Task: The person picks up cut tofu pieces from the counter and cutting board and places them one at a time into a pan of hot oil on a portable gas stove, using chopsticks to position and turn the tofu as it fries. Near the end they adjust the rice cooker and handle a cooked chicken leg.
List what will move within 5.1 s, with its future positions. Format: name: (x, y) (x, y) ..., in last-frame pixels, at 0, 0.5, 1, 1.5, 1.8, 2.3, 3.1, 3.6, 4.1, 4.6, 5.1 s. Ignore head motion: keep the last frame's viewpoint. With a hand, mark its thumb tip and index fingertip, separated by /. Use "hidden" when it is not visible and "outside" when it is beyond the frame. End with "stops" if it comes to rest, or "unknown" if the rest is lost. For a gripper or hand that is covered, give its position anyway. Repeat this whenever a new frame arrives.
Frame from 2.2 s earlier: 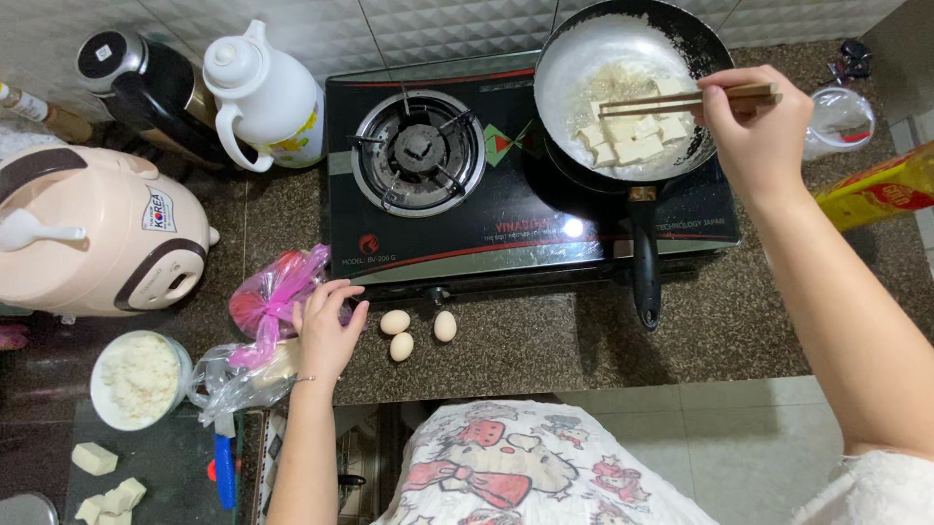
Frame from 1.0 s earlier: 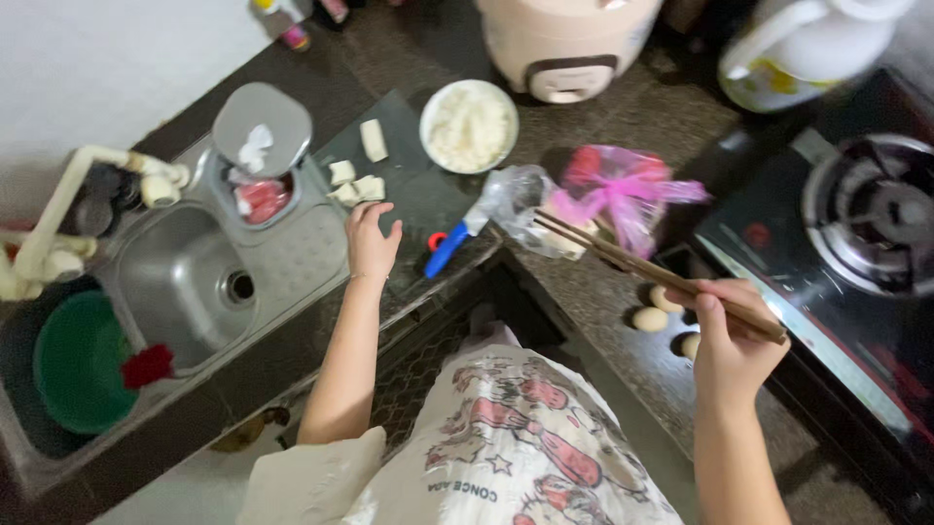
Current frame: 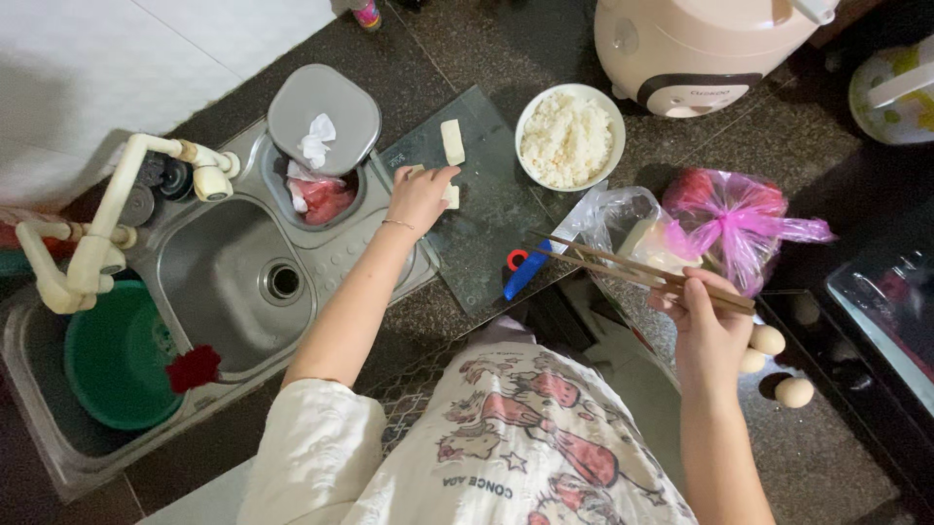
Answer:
wooden chopsticks: (645, 273) (607, 257) (653, 307) (871, 487) outside outside outside outside outside outside outside
white tofu slice: (469, 208) (487, 205) (591, 260) (823, 376) outside outside outside stops
white tofu slice: (469, 215) (484, 217) (595, 261) (791, 330) (772, 330) (723, 306) outside outside outside outside outside
left hand: (444, 201)/(456, 171) (488, 231)/(477, 171) (593, 283)/(623, 212) (796, 369)/(853, 295) (806, 341)/(808, 312) (759, 323)/(754, 299) outside outside (912, 418)/outside (857, 400)/(916, 363) (800, 373)/(844, 337)
right hand: (696, 282)/(690, 273) (667, 268)/(659, 261) (721, 337)/(712, 327) outside outside outside outside outside outside outside outside

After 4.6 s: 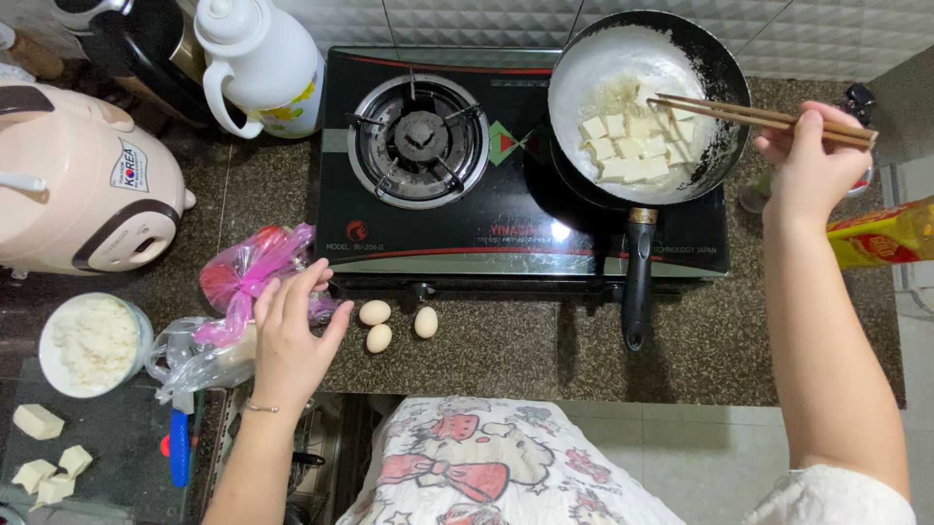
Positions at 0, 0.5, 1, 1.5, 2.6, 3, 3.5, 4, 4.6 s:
wooden chopsticks: (762, 118) (779, 105) (308, 256) (209, 341) (234, 358) (246, 344) (250, 347) (270, 343) (567, 234)
white tofu slice: (79, 456) (79, 456) (79, 456) (79, 456) (102, 427) (62, 422) (81, 397) (119, 381) (457, 187)
white tofu slice: (72, 464) (72, 464) (72, 464) (72, 464) (59, 440) (54, 431) (31, 422) (67, 403) (193, 295)
left hand: (347, 307)/(321, 263) (297, 330)/(269, 293) (131, 435)/(100, 419) (120, 436)/(86, 414) (123, 427)/(118, 414) (92, 426)/(70, 410) (82, 422)/(19, 390) (103, 414)/(38, 373) (187, 307)/(191, 268)
right hand: (814, 113)/(812, 108) (839, 135)/(832, 122) (343, 240)/(345, 246) (229, 322)/(227, 320) (261, 330)/(259, 333) (275, 324)/(273, 311) (287, 324)/(285, 316) (311, 318)/(307, 323) (634, 259)/(628, 264)

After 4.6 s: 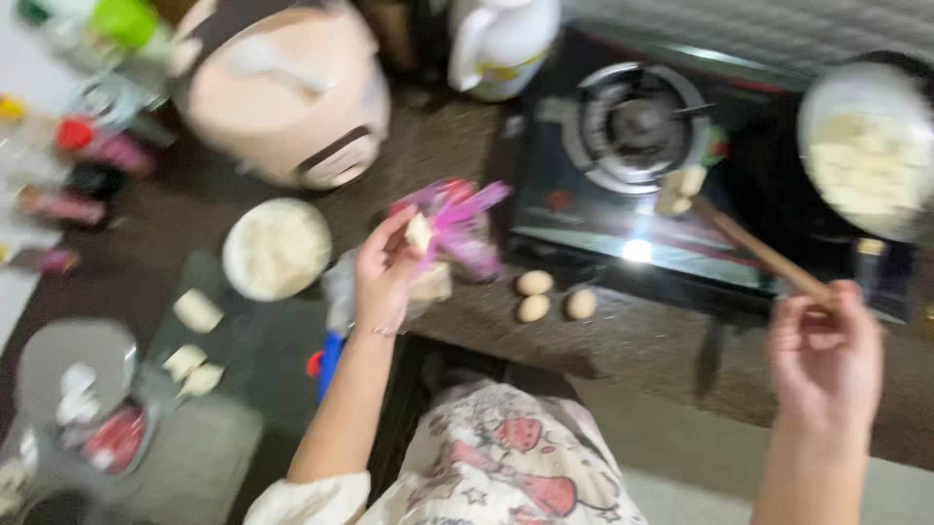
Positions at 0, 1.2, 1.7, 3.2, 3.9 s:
wooden chopsticks: (771, 258) outside (874, 287) outside (498, 268)
white tofu slice: (680, 190) (834, 141) stops
white tofu slice: (419, 233) (564, 220) (690, 223) (815, 142) (815, 142)
left hand: (419, 243)/(415, 208) (580, 239)/(566, 179) (720, 232)/(795, 181) (538, 310)/(536, 253) (309, 346)/(293, 337)
right hand: (848, 296)/(842, 299) outside outside outside (539, 268)/(537, 263)

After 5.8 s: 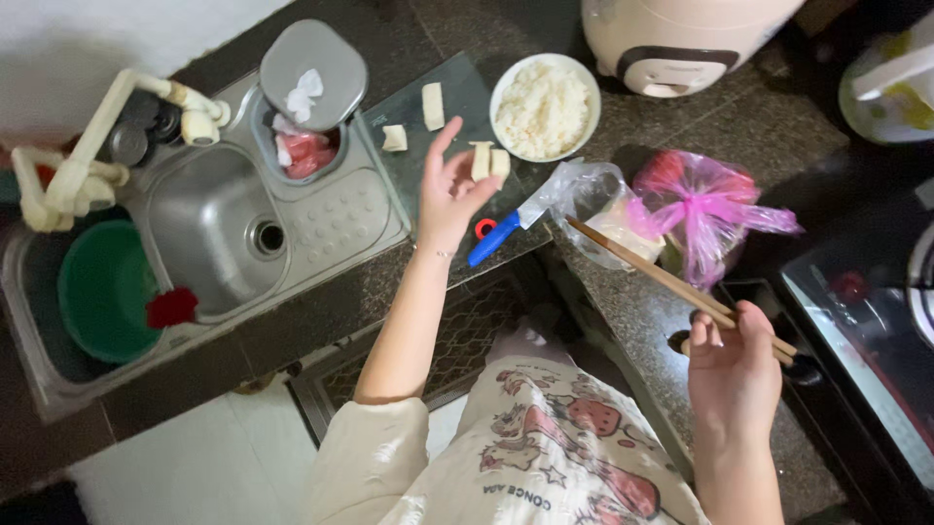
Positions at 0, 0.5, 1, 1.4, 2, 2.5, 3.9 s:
wooden chopsticks: (682, 290) (720, 331) (800, 440) outside outside outside outside
white tofu slice: (499, 163) (655, 252) (836, 359) outside outside outside outside
white tofu slice: (480, 160) (660, 239) (926, 376) outside (754, 313) (758, 326) outside
left hand: (497, 181)/(458, 122) (632, 275)/(654, 168) (819, 367)/outside (885, 360)/(922, 320) (724, 299)/(741, 282) (724, 316)/(743, 295) outside
right hand: (752, 317)/(741, 306) (794, 377)/(781, 371) (849, 519)/(842, 507) outside outside outside outside

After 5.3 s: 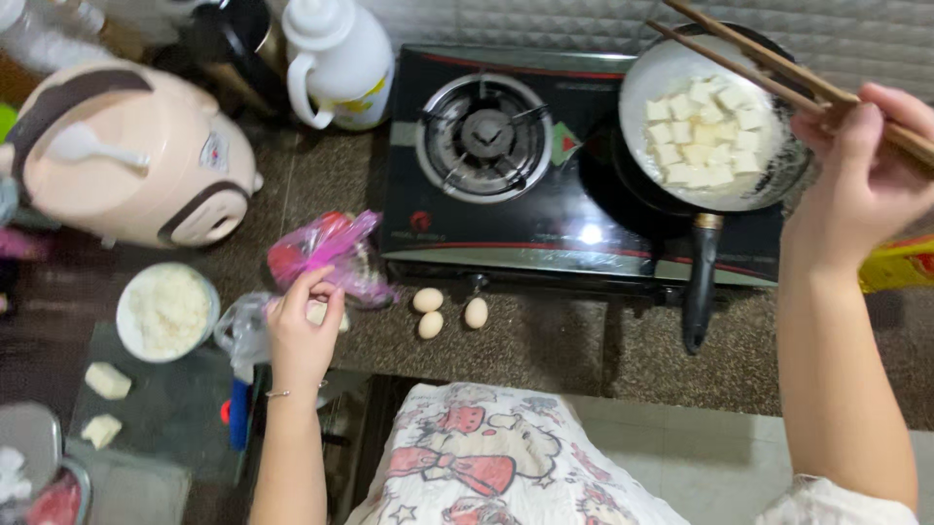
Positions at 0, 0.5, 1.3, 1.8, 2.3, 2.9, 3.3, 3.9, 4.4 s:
wooden chopsticks: (800, 85) (450, 244) (390, 282) (399, 282) (368, 286) (418, 281) (522, 291) (791, 160) (753, 101)
white tofu slice: (107, 427) (107, 427) (107, 427) (96, 406) (138, 358) (273, 310) (435, 263) (699, 92) (675, 82)
white tofu slice: (96, 435) (96, 435) hidden hidden (136, 365) (192, 337) (335, 274) (394, 261) (382, 275)
left hand: (340, 293)/(330, 273) (262, 357)/(243, 345) (114, 398)/(97, 358) (132, 399)/(108, 375) (181, 359)/(128, 345) (274, 329)/(200, 304) (385, 293)/(339, 236) (388, 268)/(391, 245) (381, 284)/(377, 259)
right hand: (855, 116)/(856, 105) (483, 241)/(486, 240) (411, 277)/(414, 282) (424, 275)/(426, 279) (402, 262)/(397, 264) (463, 262)/(459, 265) (574, 304)/(566, 299) (851, 182)/(851, 172) (791, 101)/(791, 91)

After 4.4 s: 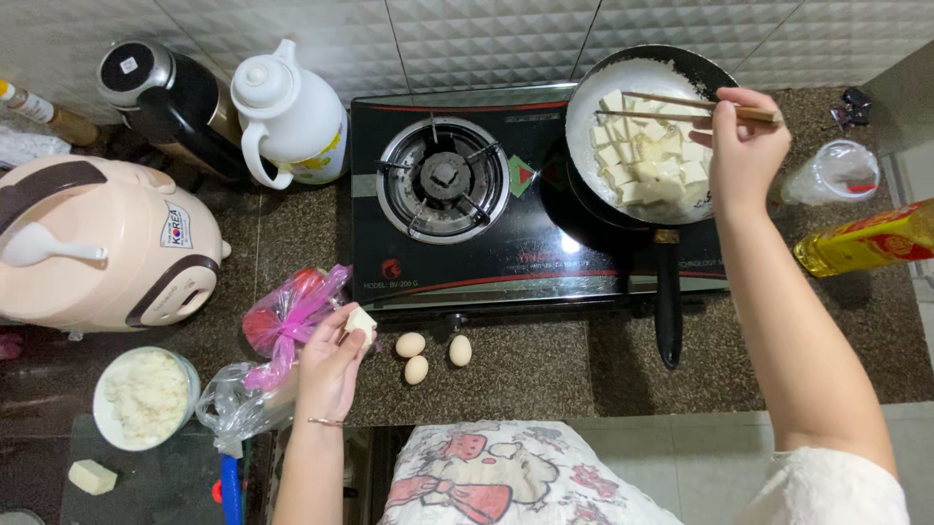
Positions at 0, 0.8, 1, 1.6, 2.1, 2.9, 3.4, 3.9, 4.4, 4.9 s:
wooden chopsticks: (690, 109) (642, 250) (627, 268) (827, 205) (813, 160) (756, 116) (754, 110) (768, 104) (754, 102) (760, 105)
white tofu slice: (359, 325) (445, 265) (467, 264) (732, 135) (724, 109) (664, 91) (666, 93) (673, 94) (661, 102) (661, 102)
left hand: (360, 334)/(354, 308) (455, 279)/(434, 225) (471, 284)/(463, 231) (455, 290)/(437, 237) (416, 302)/(405, 263) (411, 308)/(403, 276) (407, 309)/(401, 277) (400, 312)/(394, 282) (403, 313)/(397, 282) (406, 312)/(402, 283)
right hand: (725, 106)/(723, 97) (724, 244)/(715, 228) (703, 265)/(692, 248) (896, 225)/(888, 216) (864, 168)/(865, 163) (799, 110)/(797, 106) (786, 103)/(785, 101) (799, 97)/(794, 89) (790, 92)/(791, 89) (798, 96)/(792, 89)

